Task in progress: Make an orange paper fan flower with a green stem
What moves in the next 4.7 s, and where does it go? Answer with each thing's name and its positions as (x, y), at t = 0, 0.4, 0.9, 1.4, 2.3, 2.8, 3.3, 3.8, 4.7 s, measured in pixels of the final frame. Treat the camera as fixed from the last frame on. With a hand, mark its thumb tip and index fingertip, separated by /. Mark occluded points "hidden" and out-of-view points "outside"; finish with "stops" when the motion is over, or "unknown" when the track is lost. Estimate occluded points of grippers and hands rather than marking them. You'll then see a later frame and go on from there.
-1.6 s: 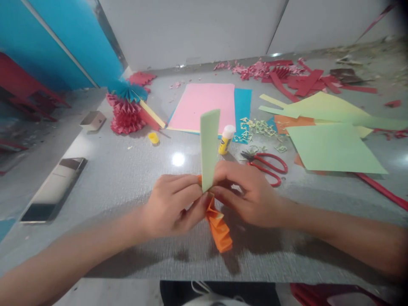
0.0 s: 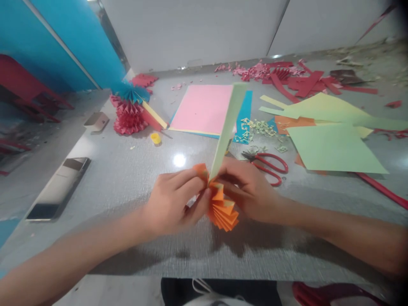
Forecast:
orange paper fan flower with green stem: (218, 202) (218, 206) (195, 167) (190, 150) (235, 98) (228, 103) (205, 121) (198, 129) (198, 182)
left hand: (206, 187)/(203, 199) (205, 187)/(199, 201) (196, 166)/(195, 167) (197, 171)/(201, 173) (200, 180)/(210, 170) (198, 174)/(208, 164) (191, 171)/(204, 164) (175, 145)/(179, 152) (202, 165)/(193, 139)
right hand: (212, 185)/(210, 187) (212, 184)/(209, 188) (258, 124)/(229, 145) (216, 187)/(224, 190) (222, 154)/(218, 153) (219, 164)/(218, 160) (208, 171)/(209, 172) (207, 179)/(206, 177) (204, 152)/(199, 138)

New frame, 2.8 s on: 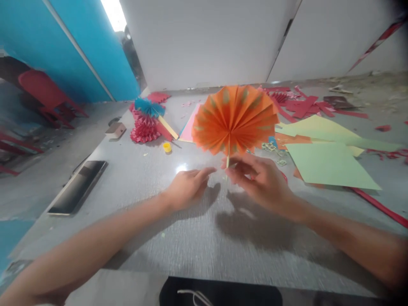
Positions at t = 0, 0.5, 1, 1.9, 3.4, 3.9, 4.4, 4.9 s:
orange paper fan flower with green stem: (233, 122) (214, 134) (207, 140) (208, 182) (208, 156) (208, 155) (208, 156) (203, 156)
left hand: (204, 180)/(214, 172) (198, 177)/(211, 171) (186, 153)/(189, 160) (212, 169)/(205, 148) (199, 159)/(193, 136) (200, 161)/(193, 136) (204, 169)/(197, 142) (202, 167)/(194, 143)
right hand: (224, 171)/(224, 167) (215, 176)/(215, 178) (213, 183)/(212, 183) (214, 158)/(209, 147) (223, 147)/(221, 135) (223, 148)/(220, 134) (225, 149)/(220, 134) (225, 149)/(223, 132)

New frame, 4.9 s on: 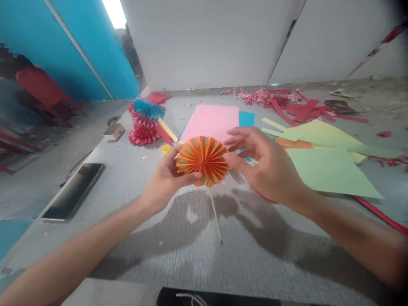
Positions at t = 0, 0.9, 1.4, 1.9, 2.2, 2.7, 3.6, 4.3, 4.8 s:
orange paper fan flower with green stem: (203, 161) (187, 154) (189, 156) (191, 158) (192, 151) (169, 85) (130, 157) stops
blue paper fan flower with yellow stem: (149, 109) (149, 109) (149, 109) (149, 109) (149, 109) (149, 109) (136, 110) (159, 104) (146, 112)
left hand: (203, 174)/(194, 148) (183, 150)/(174, 135) (188, 165)/(187, 151) (191, 167)/(193, 152) (157, 132)/(168, 135) (176, 174)/(181, 175) (200, 213)/(192, 216) (199, 209)/(192, 212) (198, 205)/(191, 209)
right hand: (227, 156)/(225, 138) (223, 176)/(226, 183) (222, 178)/(226, 184) (222, 176)/(226, 183) (225, 170)/(227, 176) (197, 118)/(201, 129) (157, 124)/(165, 124) (177, 119)/(179, 117) (161, 128)/(161, 128)

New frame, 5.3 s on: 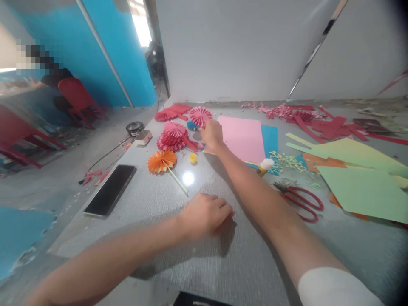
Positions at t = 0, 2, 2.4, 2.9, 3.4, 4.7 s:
orange paper fan flower with green stem: (163, 162) (163, 162) (163, 162) (163, 162) (163, 162) (176, 120)
pink paper fan flower: (200, 116) (192, 126) (192, 126) (192, 126) hidden hidden
pink paper fan flower: (175, 131) hidden (205, 115) (204, 122) stops
red paper fan flower: (172, 140) (172, 140) (172, 140) (175, 136) (174, 128) (172, 138)
left hand: (230, 213)/(222, 217) (231, 214)/(222, 217) (230, 214)/(222, 217) (232, 215)/(222, 216) (231, 215)/(222, 216) (237, 224)/(227, 224)

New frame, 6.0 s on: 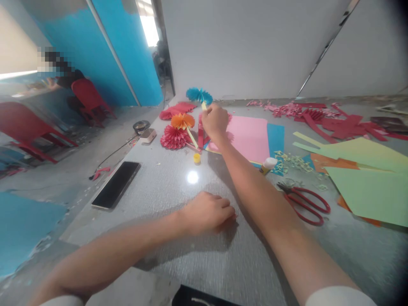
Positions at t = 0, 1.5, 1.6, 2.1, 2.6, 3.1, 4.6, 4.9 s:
blue paper fan flower with yellow stem: (199, 96) (203, 123) (203, 123) (203, 123) (203, 123) (203, 123) hidden (209, 120)
pink paper fan flower: hidden (167, 119) (160, 138) (157, 136) (174, 128) (167, 135) (172, 137) (172, 137)
pink paper fan flower: (228, 137) (228, 137) (228, 137) (242, 139) (209, 109) (170, 125) (173, 133) (173, 133)
left hand: (234, 216)/(224, 217) (166, 140)/(172, 145) (163, 142)/(167, 145) (170, 145)/(162, 142) (179, 130)/(176, 138) (178, 140)/(180, 142) (185, 138)/(186, 142) (186, 139)/(187, 143)
right hand: (208, 111)/(206, 113) (180, 127)/(177, 126) (177, 129)/(177, 132) (221, 143)/(226, 136) (211, 123)/(211, 115) (184, 122)/(183, 120) (196, 118)/(196, 122) (208, 130)/(207, 128)

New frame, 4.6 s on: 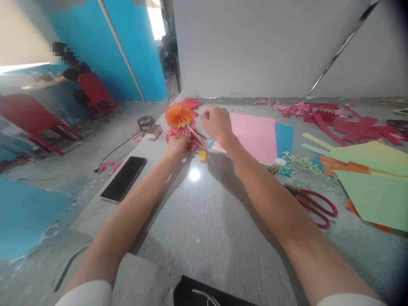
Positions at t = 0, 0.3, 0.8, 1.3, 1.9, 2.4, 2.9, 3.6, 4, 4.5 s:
blue paper fan flower with yellow stem: hidden (216, 117) (202, 114) (173, 108) stops
yellow glue stick: (277, 166) (277, 166) (277, 166) (277, 166) (277, 166) (277, 166) (277, 166) (330, 142) (355, 124) (328, 133)
left hand: (191, 135)/(192, 139) (192, 136)/(193, 141) (190, 139)/(195, 145) (192, 140)/(196, 147) (192, 143)/(196, 147) (181, 167)/(182, 168) (234, 184)/(222, 190) (249, 161)/(249, 158) (273, 164)/(269, 148) (270, 160)/(265, 157)
right hand: (204, 115)/(203, 119) (215, 127)/(214, 125) (222, 118)/(219, 113) (200, 118)/(193, 115) (199, 110)/(199, 114) outside/(270, 67) (305, 182)/(305, 162) (315, 149)/(317, 149) (339, 132)/(343, 132) (317, 137)/(320, 137)

